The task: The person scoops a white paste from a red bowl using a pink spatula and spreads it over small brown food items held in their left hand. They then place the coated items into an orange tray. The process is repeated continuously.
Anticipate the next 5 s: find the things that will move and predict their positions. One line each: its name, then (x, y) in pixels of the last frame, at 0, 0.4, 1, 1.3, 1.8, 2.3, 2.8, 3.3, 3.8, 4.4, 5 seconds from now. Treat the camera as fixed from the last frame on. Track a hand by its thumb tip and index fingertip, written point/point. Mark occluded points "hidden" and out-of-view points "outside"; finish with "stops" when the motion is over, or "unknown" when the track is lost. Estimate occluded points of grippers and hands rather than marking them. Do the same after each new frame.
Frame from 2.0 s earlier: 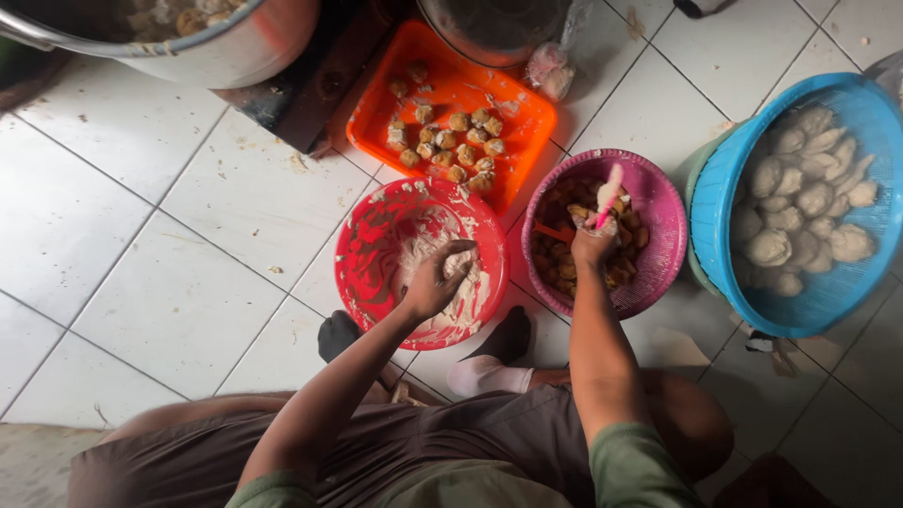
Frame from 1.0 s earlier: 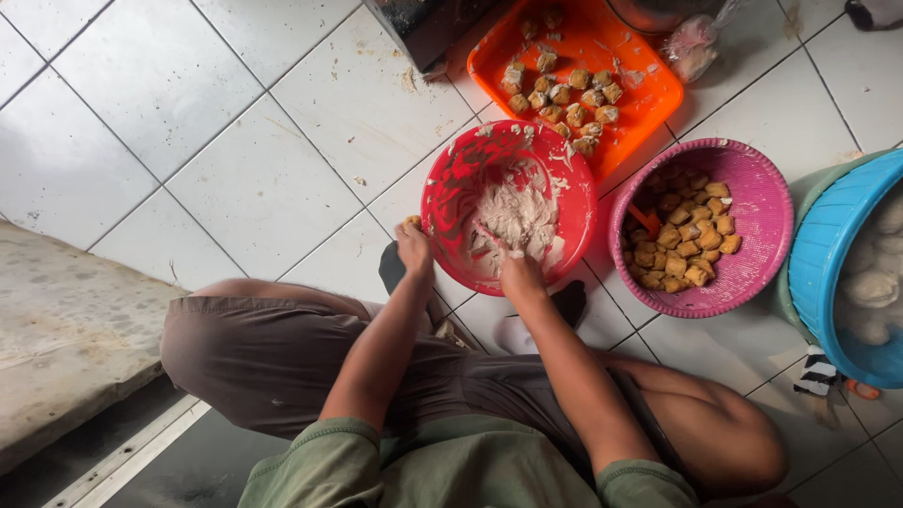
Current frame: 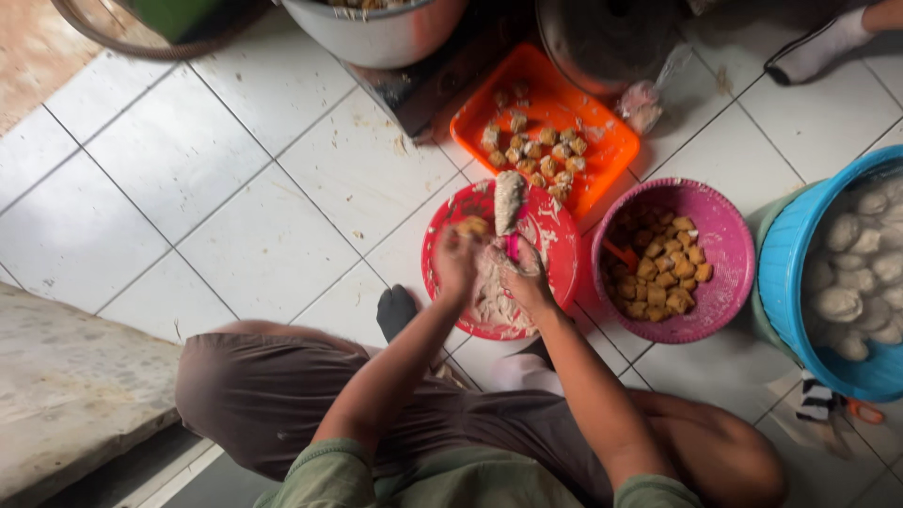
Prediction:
pink spatula: (509, 214) (562, 204) (554, 197) (548, 193) (550, 192) (555, 205) (573, 194) (557, 205) (526, 219) (650, 201) (725, 234)
brown fried tofu piece: (473, 227) (513, 237) (494, 186) (527, 188) (525, 204) (524, 198) (495, 158) (504, 179) (533, 173) (466, 177) (477, 128)
left hand: (469, 226)/(471, 221) (514, 237)/(513, 239) (511, 174)/(514, 180) (519, 191)/(527, 174) (514, 216)/(529, 182) (543, 209)/(537, 190) (501, 162)/(502, 126) (509, 192)/(521, 159) (552, 195)/(542, 161) (479, 177)/(469, 166) (477, 171)/(465, 151)
right hand: (492, 250)/(497, 249) (535, 236)/(535, 238) (567, 223)/(543, 237) (563, 227)/(552, 227) (569, 224)/(562, 222) (571, 232)/(581, 225) (586, 221)/(580, 223) (575, 230)/(572, 233) (545, 243)/(525, 253) (652, 228)/(623, 231) (686, 232)/(691, 238)

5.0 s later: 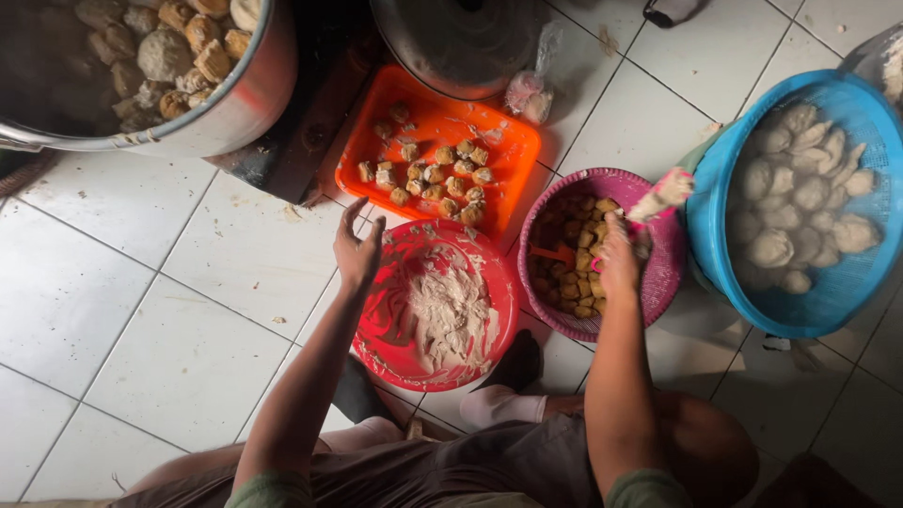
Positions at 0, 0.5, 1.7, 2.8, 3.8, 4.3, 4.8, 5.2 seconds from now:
pink spatula: (649, 206) (593, 207) (524, 203) (486, 218) (457, 246) (453, 266) (457, 254) (574, 223)
brown fried tofu piece: hidden hidden (474, 249) (453, 235) (393, 234) (408, 216) (372, 201) (366, 225)
left hand: (380, 218)/(362, 198) (460, 308)/(454, 292) (465, 242)/(478, 245) (445, 262)/(440, 212) (399, 246)/(399, 218) (429, 241)/(414, 218) (389, 229)/(375, 209) (381, 225)/(369, 211)
right hand: (612, 214)/(618, 218) (557, 205)/(568, 209) (496, 244)/(501, 238) (506, 249)/(506, 240) (491, 275)/(499, 262) (473, 287)/(457, 301) (479, 279)/(461, 303) (576, 253)/(560, 273)

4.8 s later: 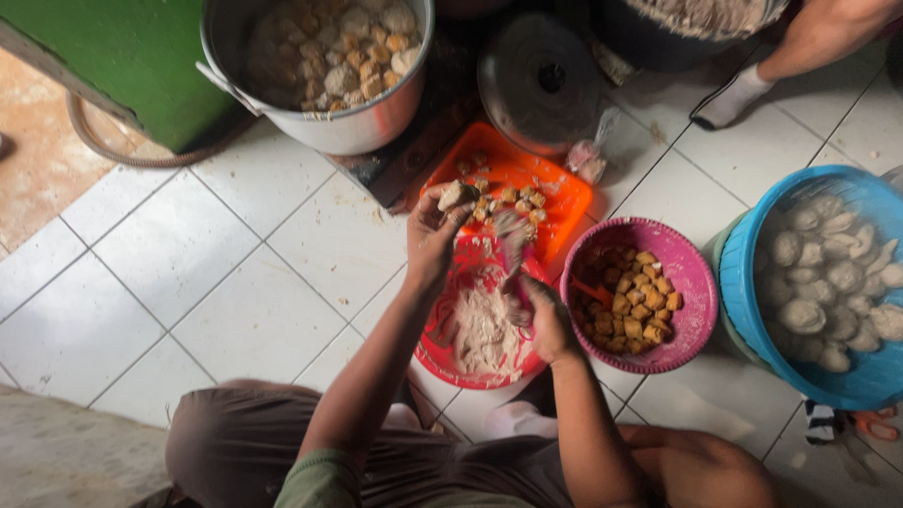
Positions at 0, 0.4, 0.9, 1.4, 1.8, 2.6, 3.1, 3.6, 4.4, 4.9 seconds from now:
pink spatula: (512, 251) (615, 249) (710, 276) (637, 288) (641, 260) (497, 310) (466, 311) (447, 300) (522, 233) (489, 254)
brown fried tofu piece: (454, 196) (434, 238) (455, 198) stops
brown fried tofu piece: hidden hidden hidden hidden (590, 280) (410, 284) (392, 300) (393, 304) (488, 265) (456, 248)
left hand: (466, 213)/(459, 197) (448, 235)/(441, 223) (471, 187)/(455, 158) (479, 287)/(477, 274) (518, 303)/(520, 282) (416, 275)/(412, 267) (389, 291)/(390, 289) (391, 295)/(395, 291) (475, 269)/(479, 269) (448, 245)/(451, 247)
right hand: (526, 275)/(508, 294) (614, 276)/(597, 290) (688, 283)/(675, 298) (617, 299)/(633, 307) (596, 272)/(612, 291) (505, 322)/(502, 307) (473, 324)/(470, 312) (438, 294)/(432, 298) (496, 266)/(499, 262) (496, 280)/(491, 290)

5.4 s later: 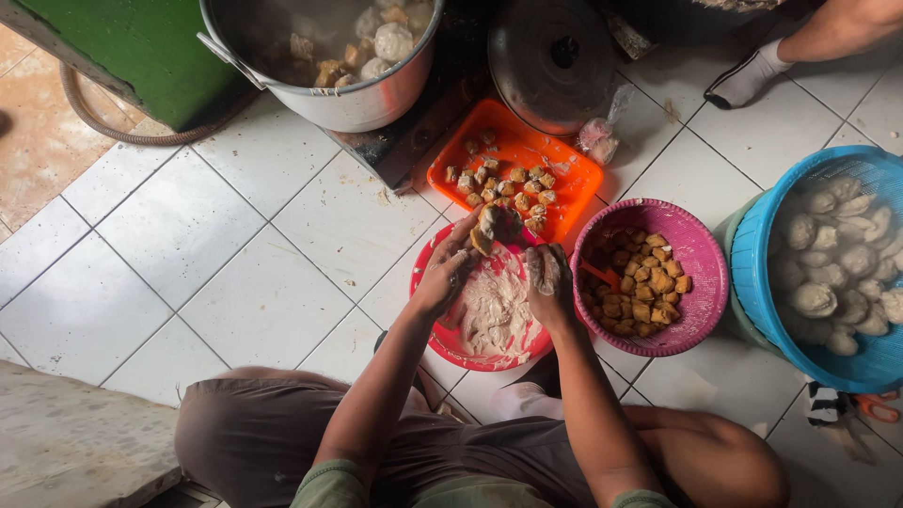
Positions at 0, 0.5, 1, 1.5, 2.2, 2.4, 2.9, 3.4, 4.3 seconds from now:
pink spatula: (509, 230) (490, 242) (463, 237) (532, 241) (707, 277) (677, 266) (646, 234) (485, 269) (441, 289)
brown fried tofu piece: (481, 238) (457, 230) (433, 224) (452, 240) (467, 181) hidden hidden hidden hidden
brown fried tofu piece: hidden hidden hidden hidden hidden hidden (615, 242) (397, 268) (393, 287)
left hand: (477, 253)/(479, 205) (467, 239)/(466, 223) (446, 235)/(443, 223) (458, 243)/(458, 234) (478, 179)/(459, 162) (467, 214)/(455, 198) (502, 252)/(506, 234) (401, 263)/(398, 255) (402, 272)/(394, 277)
right hand: (532, 251)/(528, 260) (510, 264)/(519, 265) (478, 283)/(479, 270) (544, 258)/(524, 272) (662, 272)/(666, 272) (652, 269)/(658, 269) (613, 237)/(618, 241) (491, 287)/(497, 262) (444, 312)/(438, 305)

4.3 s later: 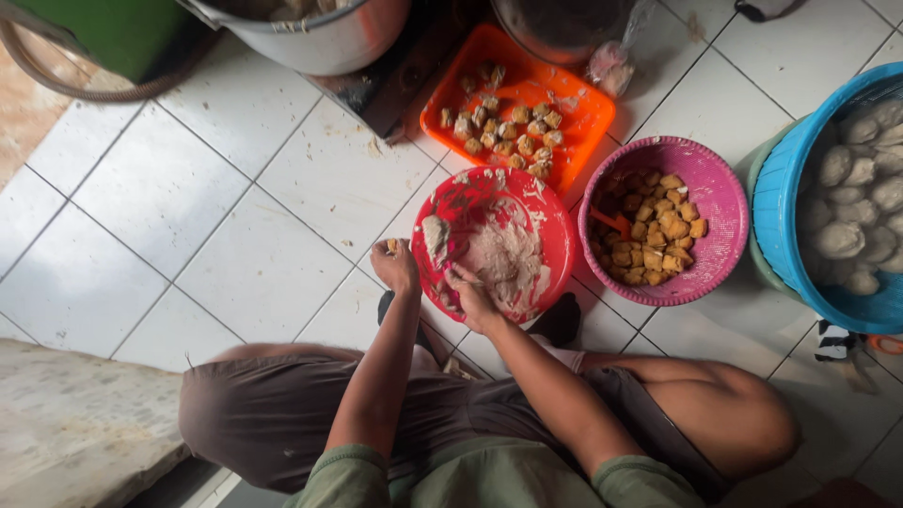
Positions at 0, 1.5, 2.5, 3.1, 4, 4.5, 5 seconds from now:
pink spatula: (442, 246) (560, 145) (537, 157) (549, 172) (504, 182) (490, 177) (539, 162)
brown fried tofu piece: (392, 246) (522, 142) (490, 154) (529, 135) (465, 131) (466, 135) (466, 151)
left hand: (400, 229)/(392, 234) (524, 172)/(513, 111) (507, 150)/(505, 116) (534, 155)/(528, 127) (481, 154)/(474, 120) (479, 156)/(472, 128) (474, 160)/(473, 148)
right hand: (446, 269)/(440, 262) (577, 172)/(578, 163) (577, 192)/(591, 175) (570, 197)/(550, 209) (519, 215)/(508, 234) (510, 218)/(492, 215) (545, 206)/(520, 213)

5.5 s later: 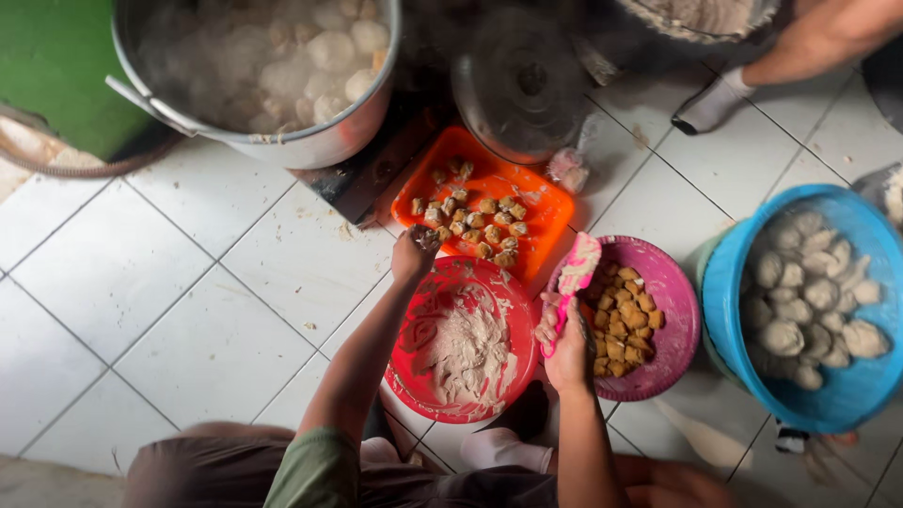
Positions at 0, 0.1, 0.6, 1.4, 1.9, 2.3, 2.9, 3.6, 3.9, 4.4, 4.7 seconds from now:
pink spatula: (571, 279) (579, 276) (696, 287) (626, 282) (513, 261) (503, 283) (522, 267) (492, 284) (495, 285) (494, 286) (516, 276)
brown fried tofu piece: (426, 237) (418, 230) (424, 210) hidden hidden hidden hidden hidden hidden hidden hidden
brown fried tofu piece: hidden hidden hidden (602, 293) (461, 294) (452, 299) (459, 306) (464, 298) (475, 307) (459, 274) (468, 276)
left hand: (441, 238)/(428, 229) (435, 230)/(420, 224) (434, 206)/(421, 193) (469, 317)/(470, 303) (456, 292)/(473, 290) (453, 302)/(456, 290) (469, 308)/(473, 303) (469, 297)/(463, 294) (481, 313)/(482, 283) (442, 285)/(455, 259) (450, 289)/(461, 263)
right hand: (575, 300)/(545, 298) (578, 299)/(551, 296) (660, 291)/(646, 292) (596, 273)/(603, 278) (475, 295)/(474, 286) (460, 306)/(465, 301) (486, 308)/(489, 300) (500, 317)/(475, 329) (507, 318)/(492, 320) (512, 311)/(511, 316) (519, 311)/(508, 302)

